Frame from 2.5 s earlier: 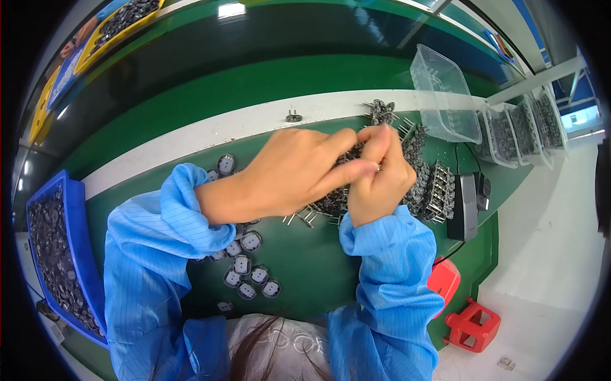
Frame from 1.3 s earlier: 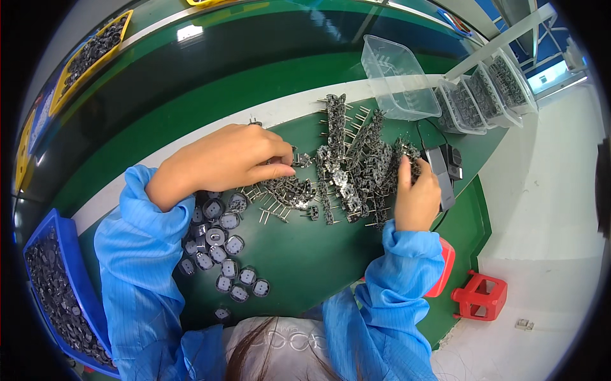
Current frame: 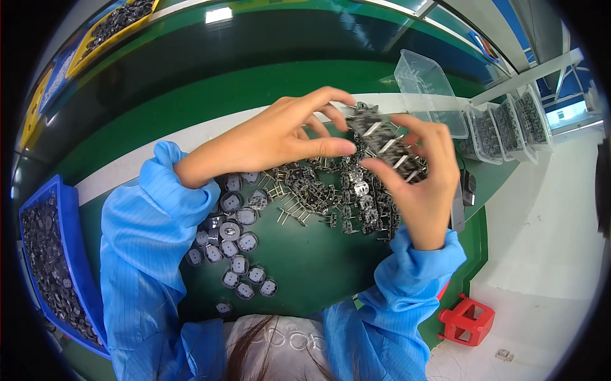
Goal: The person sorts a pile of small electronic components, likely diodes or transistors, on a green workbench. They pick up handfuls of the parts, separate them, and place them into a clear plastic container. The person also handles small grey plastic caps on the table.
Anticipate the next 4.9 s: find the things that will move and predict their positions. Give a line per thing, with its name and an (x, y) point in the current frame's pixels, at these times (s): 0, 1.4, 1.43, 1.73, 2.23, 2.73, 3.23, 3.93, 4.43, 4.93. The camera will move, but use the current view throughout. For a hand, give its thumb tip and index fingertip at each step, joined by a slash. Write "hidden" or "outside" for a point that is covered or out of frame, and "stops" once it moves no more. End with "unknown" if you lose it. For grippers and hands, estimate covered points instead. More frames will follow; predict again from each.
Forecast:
cluster of black plug inserts with metal pins: (384, 143) (352, 126) (348, 124) (353, 133) (349, 132) (442, 123) (400, 138) (351, 150) (345, 146) (331, 157)
left hand: (347, 137)/(349, 115) (326, 112)/(323, 100) (326, 109)/(324, 97) (330, 121)/(327, 109) (338, 125)/(337, 115) (371, 135)/(364, 127) (387, 96)/(389, 104) (337, 146)/(350, 130) (338, 153)/(339, 131) (340, 123)/(318, 153)
right hand: (373, 157)/(400, 120) (406, 130)/(389, 117) (427, 133)/(399, 118) (451, 126)/(429, 128) (355, 149)/(366, 135) (451, 139)/(439, 141) (405, 150)/(405, 153) (337, 169)/(361, 134) (343, 159)/(358, 136) (340, 200)/(344, 161)

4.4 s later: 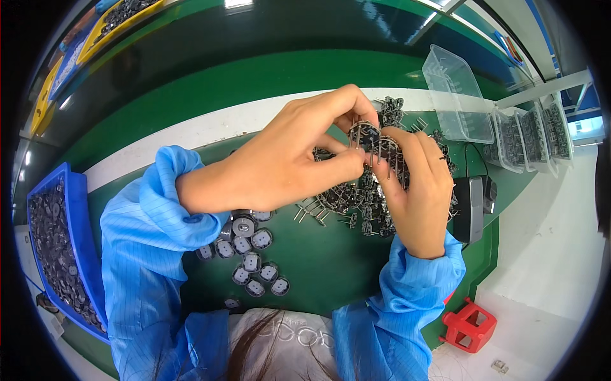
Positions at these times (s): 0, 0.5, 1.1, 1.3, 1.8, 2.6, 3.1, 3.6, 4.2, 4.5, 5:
cluster of black plug inserts with metal pins: (378, 149) (366, 161) (362, 155) (368, 163) (368, 164) (375, 162) (366, 161) (368, 158) (370, 154) (360, 157) (398, 151)
left hand: (368, 155)/(369, 130) (372, 122)/(344, 152) (377, 152)/(355, 154) (377, 151)/(363, 153) (377, 149)/(350, 173) (374, 159)/(355, 160) (366, 145)/(366, 139) (373, 147)/(352, 149) (350, 129)/(350, 123) (363, 134)/(362, 111) (364, 121)/(350, 134)
right hand: (369, 159)/(387, 135) (367, 208)/(371, 161) (374, 127)/(379, 124) (375, 125)/(375, 127) (391, 122)/(371, 137) (391, 127)/(374, 139) (379, 118)/(366, 129) (386, 121)/(369, 130) (359, 144)/(360, 150) (391, 123)/(348, 137) (433, 121)/(381, 132)

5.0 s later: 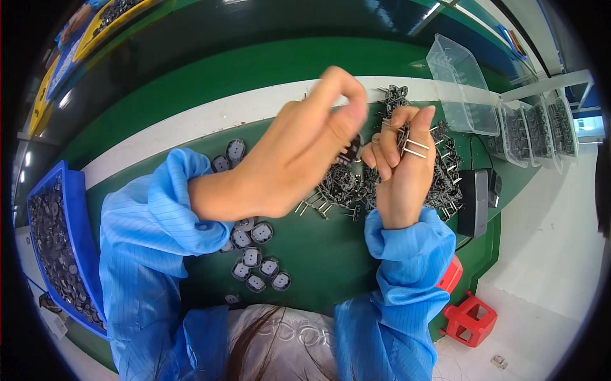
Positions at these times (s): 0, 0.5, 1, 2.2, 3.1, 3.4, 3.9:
cluster of black plug inserts with metal pins: (403, 141) (383, 152) (389, 164) (376, 146) (373, 146) (374, 150) (374, 155)
left hand: (368, 109)/(353, 123) (370, 150)/(328, 151) (370, 144)/(356, 136) (372, 114)/(362, 138) (370, 154)/(351, 146) (374, 152)/(355, 163) (378, 154)/(360, 166)
right hand: (441, 111)/(386, 121) (451, 180)/(398, 84) (368, 211)/(419, 99) (414, 115)/(375, 158) (400, 125)/(376, 148) (415, 126)/(375, 151) (419, 127)/(376, 143)

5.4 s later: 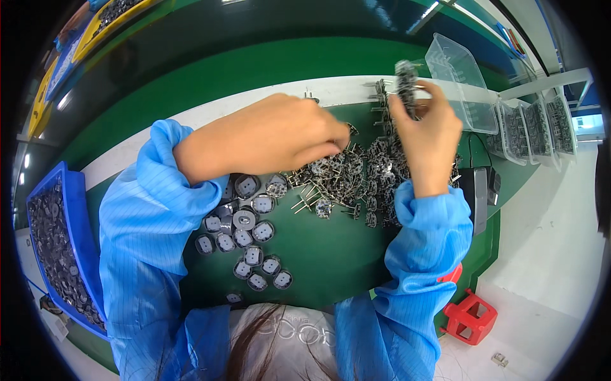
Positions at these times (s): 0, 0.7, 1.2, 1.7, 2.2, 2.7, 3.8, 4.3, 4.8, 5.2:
strip of black plug inserts with metal pins: (407, 88) (399, 119) (389, 114) (381, 132) (372, 131) (400, 132) (379, 143) (382, 140) (415, 130) (395, 124)
left hand: (330, 157)/(339, 137) (353, 130)/(375, 91) (343, 111)/(350, 81) (354, 110)/(355, 88) (351, 96)/(334, 89) (349, 60)/(319, 102) (377, 137)/(356, 144) (373, 149)/(351, 152) (370, 133)/(368, 154) (364, 115)/(356, 135)
right hand: (396, 99)/(417, 89) (371, 134)/(393, 84) (373, 131)/(411, 68) (368, 140)/(400, 67) (357, 141)/(386, 104) (370, 136)/(399, 106) (356, 140)/(381, 95) (354, 150)/(373, 92) (365, 159)/(386, 124) (335, 164)/(379, 117)

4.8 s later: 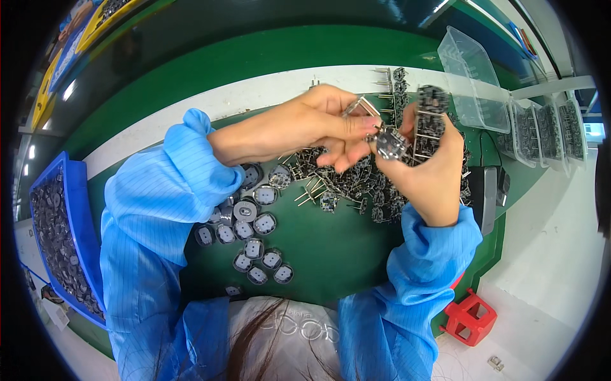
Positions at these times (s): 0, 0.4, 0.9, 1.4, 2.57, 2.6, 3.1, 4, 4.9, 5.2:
strip of black plug inserts with metal pins: (428, 124) (407, 116) (442, 130) (436, 110) (380, 135) (380, 133) (386, 111) (372, 113) (372, 116) (368, 117)
left hand: (382, 124)/(378, 147) (375, 105)/(366, 126) (380, 139)/(369, 143) (364, 143)/(357, 137) (379, 116)/(338, 120) (379, 114)/(341, 118) (375, 93)/(378, 103) (363, 110)/(376, 96) (350, 124)/(366, 110) (347, 120)/(363, 105)
right hand: (375, 151)/(398, 116) (343, 156)/(391, 107) (400, 105)/(415, 110) (408, 95)/(394, 118) (355, 151)/(375, 118) (346, 153)/(378, 116) (352, 131)/(399, 116) (376, 115)/(382, 135) (387, 117)/(386, 129) (384, 124)/(389, 125)

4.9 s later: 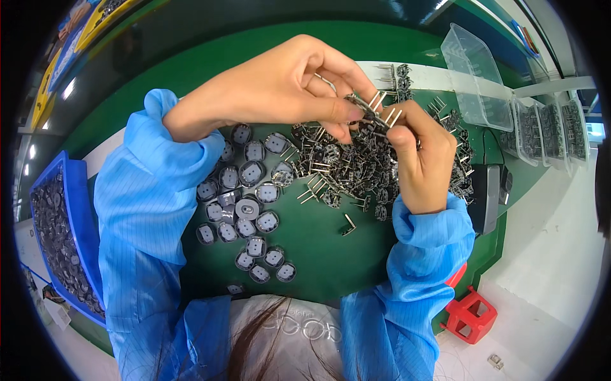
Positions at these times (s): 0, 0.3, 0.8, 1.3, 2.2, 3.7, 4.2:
strip of black plug inserts with metal pins: (374, 112) (370, 114) (387, 135) (396, 120) (384, 79) (376, 127) (384, 147)
left hand: (353, 121)/(369, 106) (349, 117)/(365, 101) (348, 117)/(382, 85) (374, 113)/(383, 94) (375, 80)/(378, 64) (383, 105)/(360, 123) (385, 142)/(372, 133)
right hand: (390, 114)/(388, 126) (387, 120)/(392, 121) (402, 116)/(396, 103) (369, 134)/(397, 94) (467, 122)/(497, 90) (385, 128)/(407, 73) (368, 133)/(393, 79)

